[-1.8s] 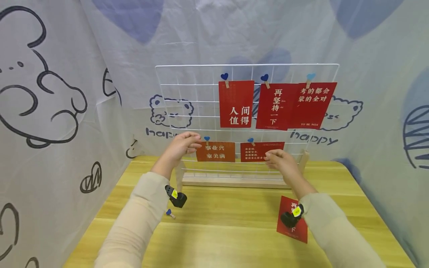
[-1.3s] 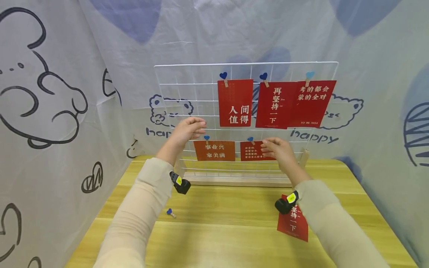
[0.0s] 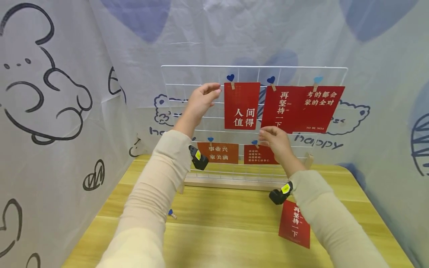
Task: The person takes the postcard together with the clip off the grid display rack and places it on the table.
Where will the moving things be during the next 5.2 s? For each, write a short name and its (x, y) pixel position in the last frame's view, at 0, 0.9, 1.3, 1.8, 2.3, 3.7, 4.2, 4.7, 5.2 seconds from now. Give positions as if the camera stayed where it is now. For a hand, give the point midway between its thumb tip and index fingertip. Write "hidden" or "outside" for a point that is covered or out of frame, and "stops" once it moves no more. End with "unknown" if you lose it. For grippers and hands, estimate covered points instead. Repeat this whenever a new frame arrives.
red postcard reading 人间值得: (241, 106) (241, 106) (241, 106) (241, 106) (241, 107) (241, 108) (243, 111) (245, 121) (248, 130)
dark blue heart clip: (231, 80) (231, 80) (231, 80) (231, 81) (231, 81) (232, 81) (229, 81) (223, 89) (219, 102)
left hand: (219, 90) (225, 80) (228, 78) (229, 79) (230, 80) (229, 79) (226, 79) (221, 88) (216, 101)
right hand: (257, 130) (256, 125) (254, 124) (253, 123) (252, 122) (252, 124) (253, 127) (255, 136) (258, 145)

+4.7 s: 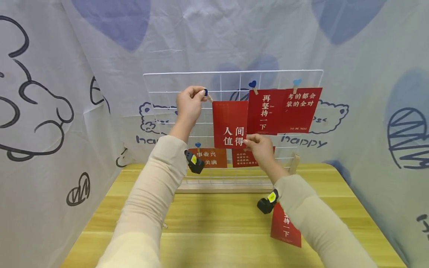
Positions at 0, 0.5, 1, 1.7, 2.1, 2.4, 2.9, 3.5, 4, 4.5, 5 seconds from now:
red postcard reading 人间值得: (230, 125) (234, 134) (240, 144) (247, 162) (248, 172) (249, 178) (253, 189) (255, 198) (256, 202) (255, 207) (255, 212)
dark blue heart clip: (207, 95) (204, 107) (202, 123) (199, 148) (196, 161) (194, 170) (184, 182) (171, 198) (160, 213) (156, 225) (155, 228)
left hand: (204, 93) (201, 106) (200, 122) (197, 146) (194, 157) (192, 165) (183, 177) (171, 193) (161, 207) (156, 219) (155, 222)
right hand: (242, 139) (244, 148) (250, 158) (257, 174) (257, 184) (258, 189) (263, 200) (264, 207) (265, 210) (264, 214) (264, 217)

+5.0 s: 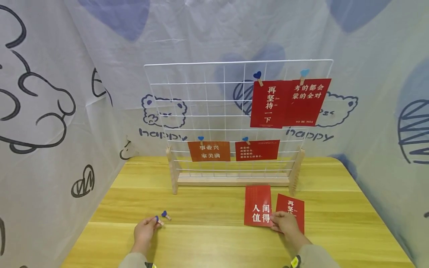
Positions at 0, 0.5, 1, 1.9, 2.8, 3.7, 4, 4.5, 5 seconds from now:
right hand: (267, 211) (269, 215) (269, 217) (271, 216) (269, 204) (275, 169) (277, 160) (275, 147) (279, 133)

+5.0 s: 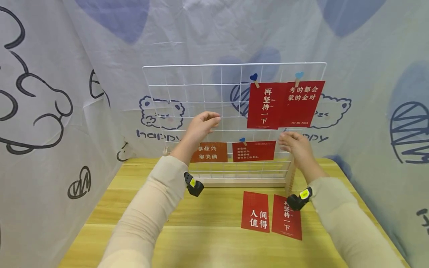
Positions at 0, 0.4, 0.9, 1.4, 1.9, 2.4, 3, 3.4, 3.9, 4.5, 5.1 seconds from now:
red postcard reading 再坚持一下: (265, 106) (265, 106) (265, 106) (265, 106) (265, 106) (266, 107) (267, 108) (267, 108) (267, 110) (267, 115) (266, 124)
dark blue heart clip: (255, 80) (255, 80) (255, 80) (255, 80) (255, 80) (254, 80) (255, 81) (255, 82) (253, 81) (245, 88) (239, 100)
left hand: (219, 118) (230, 105) (241, 95) (246, 84) (250, 80) (252, 80) (251, 80) (250, 82) (248, 82) (241, 89) (236, 101)
right hand: (275, 134) (276, 126) (277, 124) (276, 123) (276, 124) (273, 125) (273, 125) (276, 126) (275, 128) (275, 133) (274, 141)

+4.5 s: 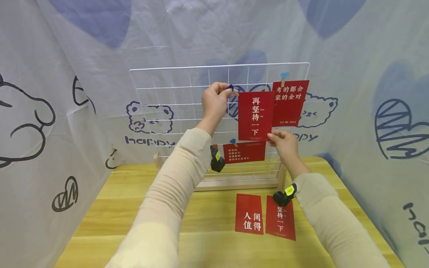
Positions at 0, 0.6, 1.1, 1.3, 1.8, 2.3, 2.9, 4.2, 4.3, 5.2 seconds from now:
red postcard reading 再坚持一下: (256, 116) (255, 125) (254, 134) (252, 137) (247, 147) (242, 155) (237, 167) (225, 194) (225, 195) (220, 206)
dark blue heart clip: (233, 89) (228, 101) (219, 116) (216, 120) (206, 134) (197, 147) (184, 163) (158, 197) (157, 199) (145, 223)
left hand: (229, 90) (224, 102) (217, 116) (213, 120) (204, 133) (196, 146) (184, 161) (159, 193) (158, 195) (147, 219)
right hand: (265, 133) (264, 141) (262, 150) (260, 152) (255, 162) (252, 169) (247, 180) (236, 205) (236, 205) (230, 215)

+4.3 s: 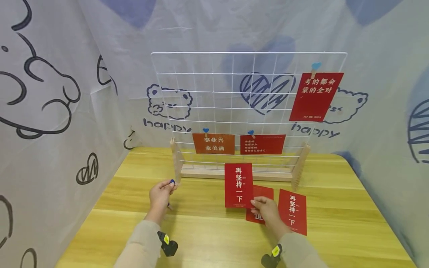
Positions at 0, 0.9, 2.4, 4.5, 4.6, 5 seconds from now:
red postcard reading 再坚持一下: (239, 185) (233, 196) (233, 203) stops
dark blue heart clip: (174, 183) (161, 205) (155, 219) (155, 220) (155, 220) hidden
left hand: (174, 180) (162, 201) (154, 215) unknown
right hand: (249, 196) (243, 205) (244, 208) (252, 191) (254, 188) (262, 183)

